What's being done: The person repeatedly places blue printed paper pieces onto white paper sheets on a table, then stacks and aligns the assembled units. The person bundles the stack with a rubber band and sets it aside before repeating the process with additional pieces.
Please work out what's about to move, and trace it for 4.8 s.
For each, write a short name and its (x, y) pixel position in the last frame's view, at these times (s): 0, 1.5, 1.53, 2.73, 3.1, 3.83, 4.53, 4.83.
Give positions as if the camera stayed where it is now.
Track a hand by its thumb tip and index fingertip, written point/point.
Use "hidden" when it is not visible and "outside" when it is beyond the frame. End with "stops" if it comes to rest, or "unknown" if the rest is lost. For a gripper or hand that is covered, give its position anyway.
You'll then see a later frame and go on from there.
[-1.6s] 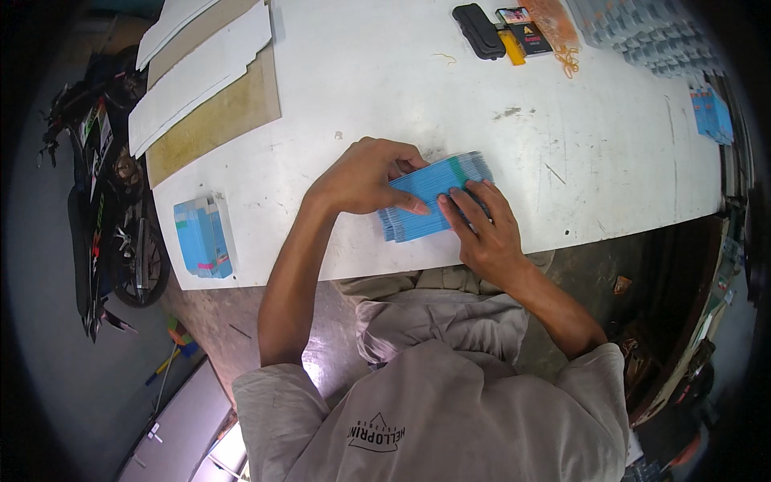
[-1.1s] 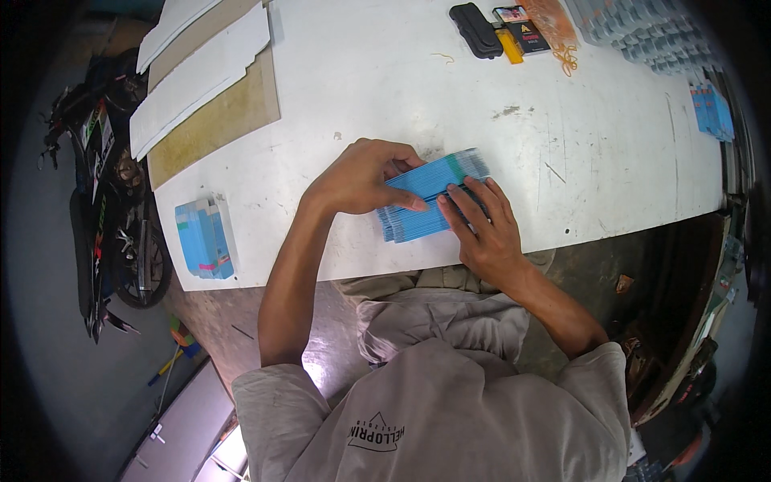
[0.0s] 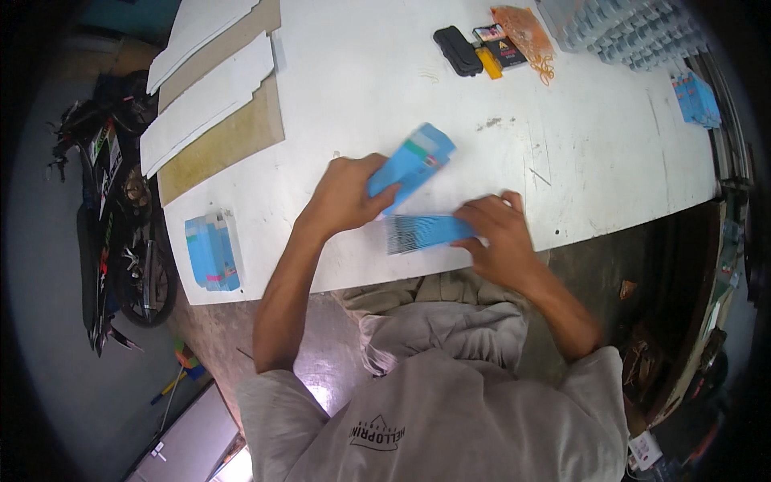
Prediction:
stack of blue printed cartons: (416, 193) (428, 209) (428, 209) (438, 205) (407, 212) (417, 222) (412, 208) (412, 209)
yellow rubber band: hidden hidden hidden (491, 179) (476, 223) (435, 238) (410, 221) (396, 204)
left hand: (395, 190)/(392, 169) (425, 233)/(412, 192) (426, 235)/(412, 192) (435, 230)/(417, 190) (419, 242)/(392, 199) (425, 255)/(402, 204) (395, 207)/(408, 195) (384, 202)/(406, 191)
right hand: (461, 239)/(455, 216) (475, 132)/(484, 110) (500, 118)/(505, 104) (502, 187)/(493, 175) (474, 235)/(471, 208) (424, 283)/(429, 207) (418, 274)/(448, 201) (422, 278)/(451, 202)

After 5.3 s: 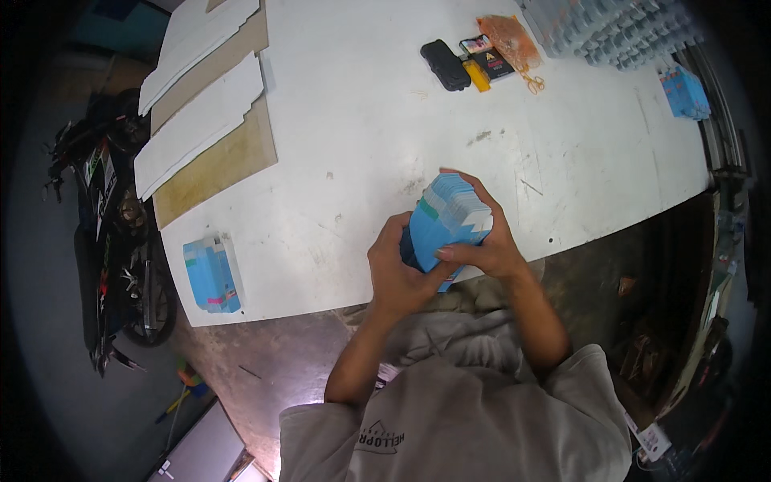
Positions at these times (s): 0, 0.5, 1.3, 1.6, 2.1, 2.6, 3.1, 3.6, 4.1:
stack of blue printed cartons: (445, 224) (422, 220) (416, 224) (418, 225) (420, 235) (428, 237) (428, 236) (421, 238) (424, 246)
yellow rubber band: (417, 215) (444, 207) hidden hidden (430, 233) (439, 229) (444, 223) (484, 223) (498, 248)
left hand: (457, 254)/(424, 216) (436, 232)/(405, 207) (410, 241)/(393, 178) (411, 240)/(393, 178) (427, 252)/(399, 181) (427, 254)/(416, 211) (425, 255)/(416, 212) (423, 258)/(411, 214) (437, 286)/(418, 228)
right hand: (443, 252)/(450, 174) (465, 226)/(481, 197) (410, 247)/(417, 226) (420, 241)/(420, 216) (426, 223)/(419, 212) (433, 222)/(446, 208) (450, 225)/(440, 216) (486, 227)/(489, 221) (534, 250)/(538, 230)

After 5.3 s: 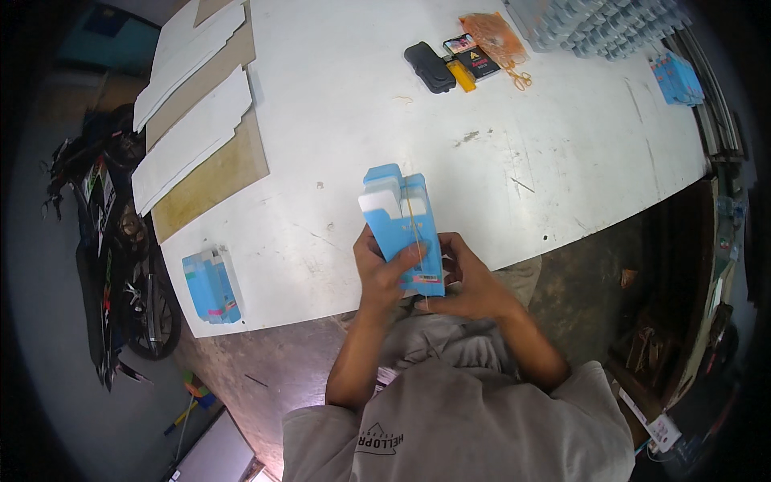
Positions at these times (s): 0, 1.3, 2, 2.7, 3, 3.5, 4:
stack of blue printed cartons: (404, 229) (426, 235) (420, 237) (423, 235) (423, 231) (432, 221) (432, 225)
left hand: (415, 246)/(404, 213) (423, 259)/(407, 209) (402, 268)/(396, 249) (405, 270)/(391, 251) (409, 264)/(386, 219) (424, 259)/(389, 216) (419, 265)/(383, 209)
right hand: (420, 303)/(429, 237) (453, 250)/(428, 204) (455, 250)/(428, 205) (457, 248)/(432, 202) (444, 251)/(431, 217) (420, 282)/(415, 272) (452, 274)/(459, 252)

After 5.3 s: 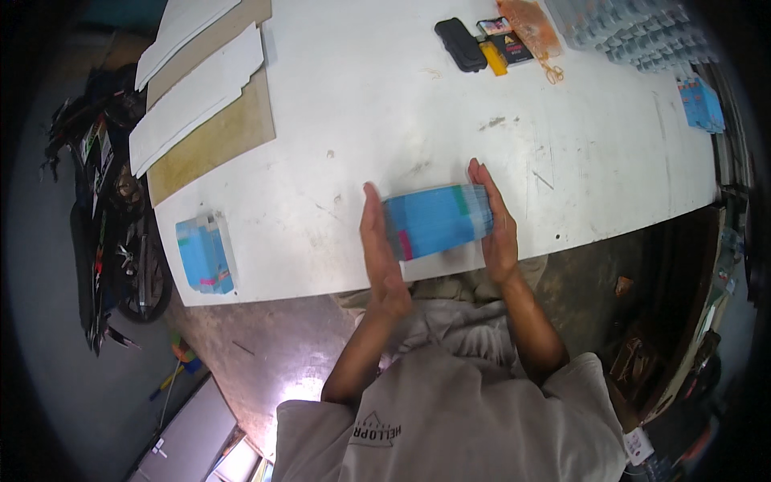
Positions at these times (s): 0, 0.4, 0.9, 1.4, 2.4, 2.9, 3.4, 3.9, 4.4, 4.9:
stack of blue printed cartons: (436, 221) (422, 211) (425, 212) (438, 209) (420, 208) (421, 209) (424, 208) (427, 208) (436, 206) (435, 209)
left hand: (408, 286)/(364, 191) (398, 261)/(345, 191) (415, 262)/(367, 214) (447, 229)/(411, 175) (430, 227)/(395, 179) (433, 228)/(397, 180) (434, 230)/(399, 180) (423, 232)/(381, 178) (457, 232)/(419, 174) (453, 230)/(420, 175)
right hand: (497, 223)/(482, 166) (485, 206)/(466, 154) (486, 205)/(476, 157) (449, 234)/(447, 230) (457, 219)/(449, 222) (452, 232)/(444, 237) (456, 221)/(447, 225) (475, 231)/(468, 230) (465, 235)/(462, 237) (464, 232)/(459, 234)

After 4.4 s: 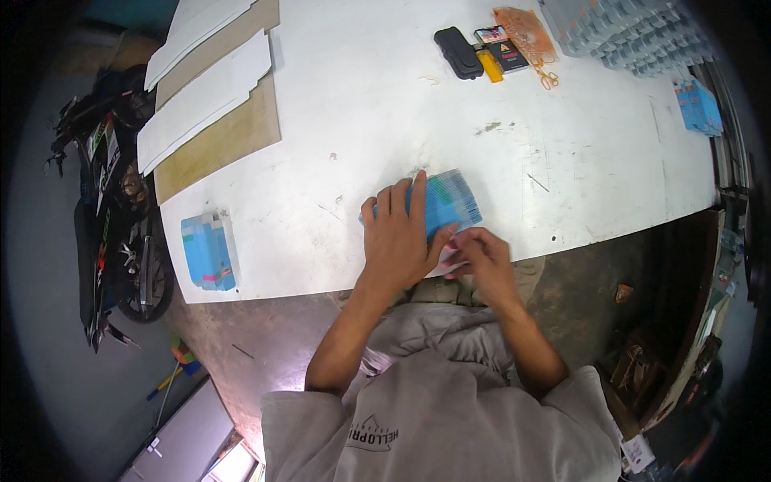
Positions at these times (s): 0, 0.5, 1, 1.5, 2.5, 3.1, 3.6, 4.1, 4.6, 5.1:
stack of blue printed cartons: (434, 206) (433, 209) (431, 211) (433, 210) (409, 213) (256, 227) (228, 240) (218, 244) (214, 260) (214, 260)
yellow-brown stained board: (218, 137) (218, 137) (218, 137) (218, 137) (218, 137) (218, 137) (218, 137) (231, 148) (270, 187) (286, 172)
fanned row of white paper sheets: (202, 101) (202, 101) (202, 101) (202, 101) (202, 101) (202, 101) (202, 101) (219, 111) (262, 126) (286, 114)
left hand: (454, 232)/(418, 175) (451, 230)/(419, 176) (449, 227)/(420, 179) (449, 231)/(419, 174) (429, 230)/(384, 189) (285, 223)/(223, 233) (251, 235)/(201, 249) (241, 242)/(194, 257) (221, 268)/(196, 278) (285, 217)/(277, 215)
right hand: (463, 236)/(460, 238) (462, 233)/(456, 234) (467, 232)/(462, 238) (444, 238)/(438, 244) (494, 238)/(492, 226) (491, 221)/(491, 217) (316, 178)/(313, 150) (304, 200)/(306, 149) (350, 251)/(356, 199) (327, 67)/(358, 66)

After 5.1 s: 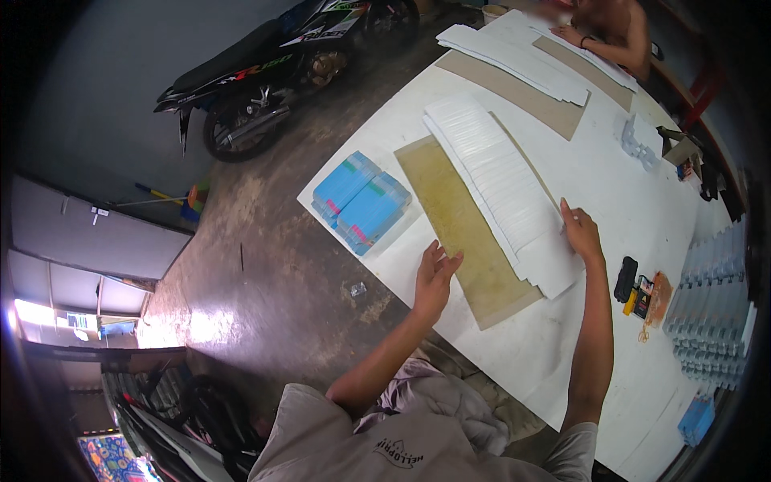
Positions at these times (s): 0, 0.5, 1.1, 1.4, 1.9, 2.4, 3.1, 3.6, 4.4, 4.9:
yellow-brown stained board: (472, 224) (477, 225) (479, 226) (478, 230) (475, 230) (471, 242) (548, 335) (594, 372) (651, 348) (695, 418)
fanned row of white paper sheets: (510, 193) (515, 202) (516, 204) (517, 205) (515, 204) (519, 231) (585, 375) (591, 422) (614, 431) (614, 431)
left hand: (456, 255)/(438, 241) (309, 148)/(297, 148) (354, 140)/(338, 130) (376, 161)/(340, 144) (419, 239)/(391, 207) (447, 253)/(430, 246) (523, 323)/(522, 310) (602, 356)/(604, 340) (686, 329)/(698, 314) unknown
right hand: (562, 203)/(568, 218) (572, 237)/(571, 244) (574, 243)/(575, 244) (575, 241)/(575, 244) (564, 234)/(568, 246) (568, 260)/(559, 277) (539, 432)/(523, 433) (538, 451)/(528, 439) (521, 449)/(511, 439) (557, 452)/(566, 453)

